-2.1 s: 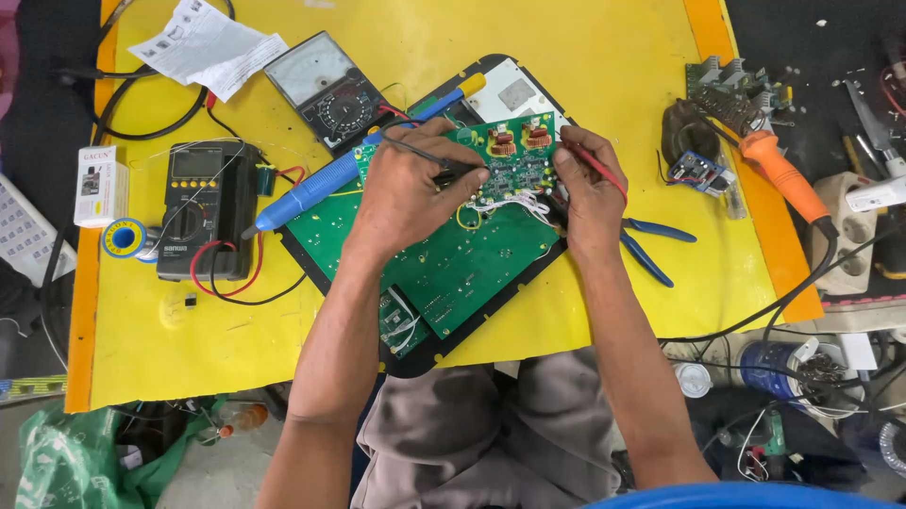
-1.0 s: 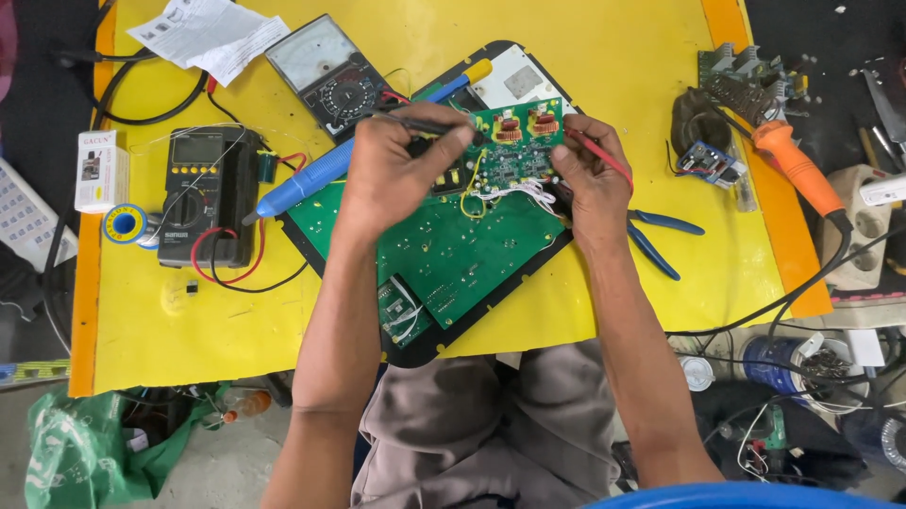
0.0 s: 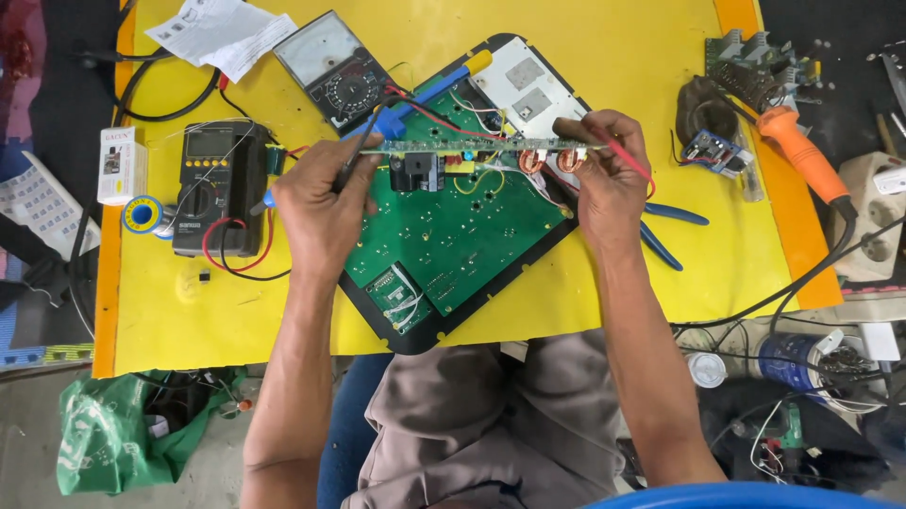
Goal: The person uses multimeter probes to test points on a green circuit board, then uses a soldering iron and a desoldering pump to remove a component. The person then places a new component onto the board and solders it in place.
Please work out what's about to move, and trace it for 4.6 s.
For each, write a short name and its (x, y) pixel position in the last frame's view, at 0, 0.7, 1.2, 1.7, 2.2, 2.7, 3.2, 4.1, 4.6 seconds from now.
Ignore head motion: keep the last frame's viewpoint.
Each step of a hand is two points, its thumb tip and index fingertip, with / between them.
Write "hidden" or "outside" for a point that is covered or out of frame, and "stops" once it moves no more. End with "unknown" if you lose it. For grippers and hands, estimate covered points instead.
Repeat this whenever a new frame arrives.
small green circuit board: (474, 150) (466, 198) stops
black multimeter probe: (348, 167) (334, 214) (343, 214) (365, 187) (409, 211) (404, 226) stops
red multimeter probe: (623, 156) (629, 139) (591, 222) (529, 236) (511, 264) (501, 267) (504, 257) stops
left hand: (375, 157)/(379, 140) (366, 219)/(357, 169) (369, 222)/(367, 179) (373, 183)/(402, 150) (427, 204)/(426, 194) (411, 218)/(416, 219) (417, 219)/(418, 218) stops
right hand: (566, 151)/(591, 119) (660, 133)/(629, 123) (538, 264)/(531, 278) (496, 214)/(497, 199) (479, 241)/(479, 227) (469, 250)/(469, 241) (471, 241)/(478, 229) (466, 239)/(470, 228) (467, 241)/(470, 229)

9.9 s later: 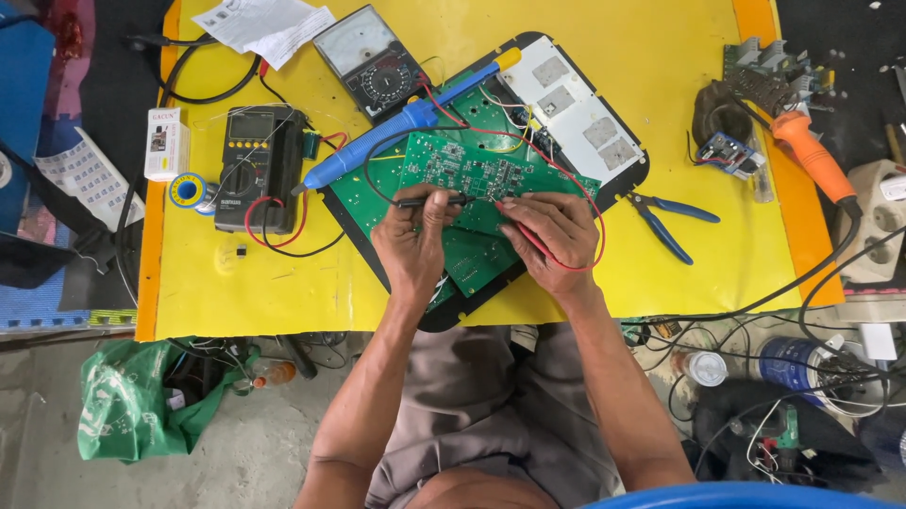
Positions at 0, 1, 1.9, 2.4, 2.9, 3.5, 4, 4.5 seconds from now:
left hand: (439, 194)/(443, 194) (438, 192)/(442, 193) (437, 194)/(441, 193) (438, 194)/(443, 194) (433, 195)/(438, 195) (425, 192)/(432, 189) (452, 205)/(442, 199) (464, 204)/(454, 200)

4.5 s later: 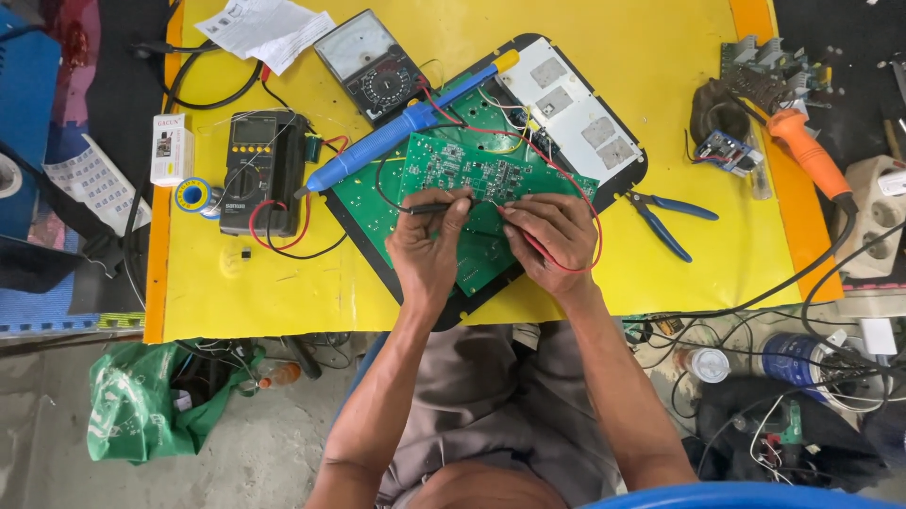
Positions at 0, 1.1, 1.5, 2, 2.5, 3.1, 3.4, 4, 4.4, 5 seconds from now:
black multimeter probe: (443, 206) (442, 203) (432, 202) (472, 175) (461, 161) (466, 169) (467, 171) (479, 194) stops
red multimeter probe: (531, 240) (529, 239) (530, 239) (527, 237) (631, 198) (710, 52) (636, 155) (591, 199) (586, 203) (584, 204)
left hand: (464, 205)/(454, 202) (464, 197)/(454, 196) (449, 195)/(443, 194) (502, 172)/(492, 164) (490, 161)/(484, 161) (495, 169)/(487, 173) (494, 167)/(484, 168) (511, 191)/(506, 196) stops
right hand: (501, 225)/(502, 215) (502, 225)/(501, 215) (500, 226)/(501, 217) (500, 226)/(500, 216) (616, 179)/(611, 161) (738, 55)/(721, 34) (599, 136)/(590, 120) (558, 192)/(560, 182) (547, 194)/(551, 188) (547, 192)/(551, 190)

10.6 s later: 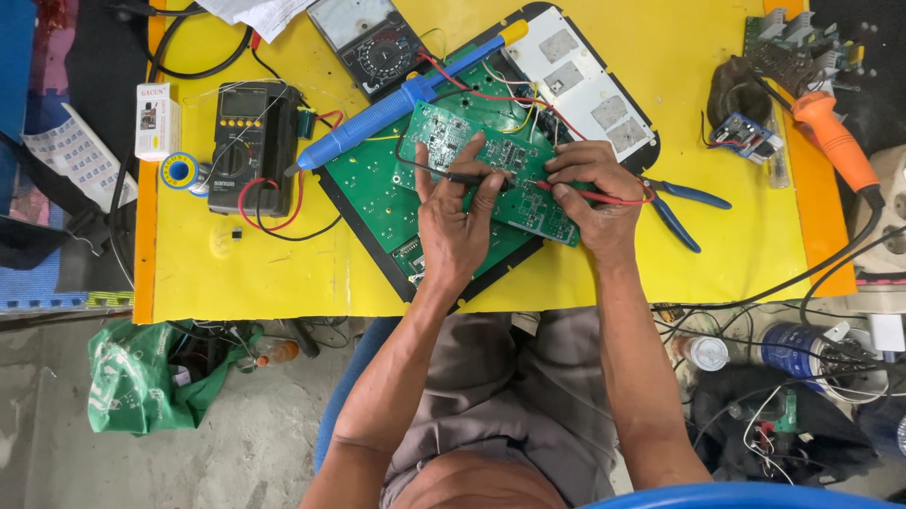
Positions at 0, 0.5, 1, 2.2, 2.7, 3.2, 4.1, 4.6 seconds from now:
small green circuit board: (497, 174) (497, 174) (496, 175) (497, 175) (495, 178) (495, 178) (493, 164) (525, 149)
black multimeter probe: (480, 180) (480, 180) (464, 186) (348, 192) (360, 197) (384, 177) (297, 188) (333, 160)
red multimeter probe: (587, 195) (588, 196) (629, 169) (617, 160) (645, 95) (532, 144) (312, 192) (350, 160)
left hand: (502, 175)/(499, 178) (500, 175)/(499, 178) (487, 180)/(491, 188) (372, 184)/(378, 182) (380, 192)/(386, 184) (401, 160)/(416, 152) (276, 155)/(268, 145) (319, 116)/(306, 73)
right hand: (549, 184)/(552, 179) (549, 186)/(551, 179) (614, 149)/(602, 129) (580, 157)/(582, 131) (688, 80)/(638, 74) (509, 105)/(521, 159) (464, 217)/(477, 121) (525, 198)/(526, 104)

